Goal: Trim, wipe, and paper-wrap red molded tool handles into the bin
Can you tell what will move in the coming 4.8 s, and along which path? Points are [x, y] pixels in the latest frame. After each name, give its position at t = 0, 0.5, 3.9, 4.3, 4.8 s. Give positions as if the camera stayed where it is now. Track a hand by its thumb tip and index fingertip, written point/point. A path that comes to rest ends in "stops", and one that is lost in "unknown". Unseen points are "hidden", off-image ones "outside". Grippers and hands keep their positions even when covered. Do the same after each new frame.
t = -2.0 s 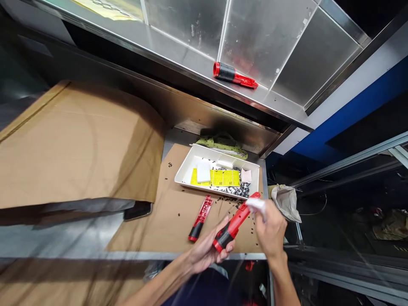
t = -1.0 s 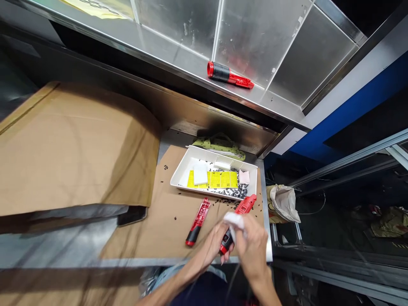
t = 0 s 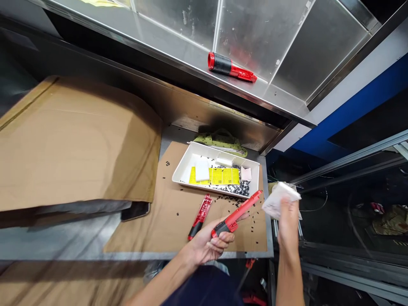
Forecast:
white wiping pad: [280, 201] [282, 203] [279, 203] [267, 202] [235, 221]
left hand: [231, 218]/[241, 225] [230, 218]/[231, 230] [233, 231]/[237, 211] [228, 218]/[238, 214] unknown
right hand: [284, 196]/[279, 191] [281, 204]/[282, 197] [279, 208]/[277, 201] [264, 204]/[263, 202] [251, 215]/[242, 209]

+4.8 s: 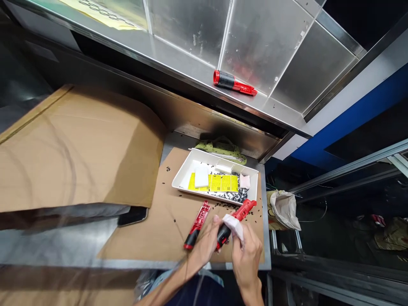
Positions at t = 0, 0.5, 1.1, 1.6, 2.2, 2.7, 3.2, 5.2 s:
red handle with black grip: [233, 225] [232, 222] [233, 220] [213, 197] [214, 210] [215, 211] [218, 225] hidden
white wiping pad: [233, 227] [242, 217] [245, 216] [250, 186] [240, 187] stops
right hand: [249, 221]/[241, 216] [247, 218]/[241, 216] [248, 214]/[245, 213] [252, 183]/[258, 178] [234, 215]/[231, 219] [236, 217]/[233, 223] [239, 218]/[235, 221] unknown

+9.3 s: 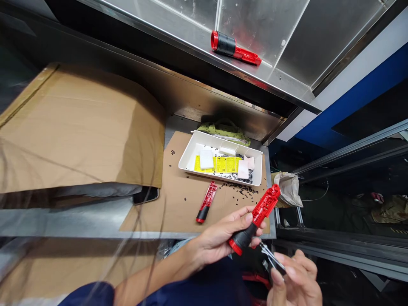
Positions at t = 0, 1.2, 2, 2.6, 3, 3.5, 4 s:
red handle with black grip: [256, 219] [258, 219] [257, 219] [177, 201] [168, 195] stops
red handle with black grip: [207, 202] [207, 202] [207, 202] [207, 202] [208, 200] [242, 209] [247, 214]
metal nail clippers: [272, 258] [260, 249] [260, 249] [270, 241] [266, 239] [255, 243] [253, 244]
left hand: [255, 218]/[260, 214] [257, 218]/[260, 215] [257, 217]/[262, 215] [184, 208]/[184, 194] [216, 206]/[211, 193] [235, 210]/[244, 206] [239, 205]/[249, 199]
right hand: [269, 266]/[277, 272] [259, 259]/[266, 259] [259, 257]/[265, 259] [266, 250]/[281, 248] [262, 250]/[277, 246] [252, 255]/[264, 249] [252, 258]/[263, 255]

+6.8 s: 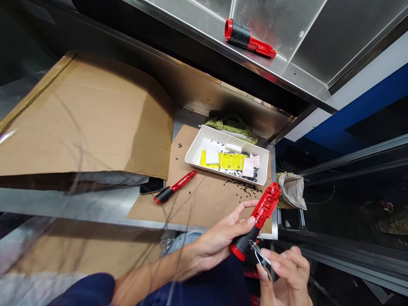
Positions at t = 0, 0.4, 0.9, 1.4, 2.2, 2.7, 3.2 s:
red handle with black grip: [256, 222] [258, 222] [258, 221] [259, 223] [259, 222] [251, 207] [239, 203]
metal nail clippers: [261, 255] [266, 254] [275, 260] [263, 255] [264, 254] [294, 236] hidden
left hand: [260, 221]/[260, 204] [260, 218]/[261, 205] [259, 217]/[262, 205] [260, 217]/[263, 207] [262, 219]/[262, 205] [248, 205]/[259, 212] [234, 199]/[244, 200]
right hand: [262, 260]/[268, 270] [265, 266]/[277, 272] [275, 268]/[283, 279] [264, 262]/[271, 270] [268, 264]/[275, 271] [291, 244]/[304, 242] [237, 208]/[240, 201]

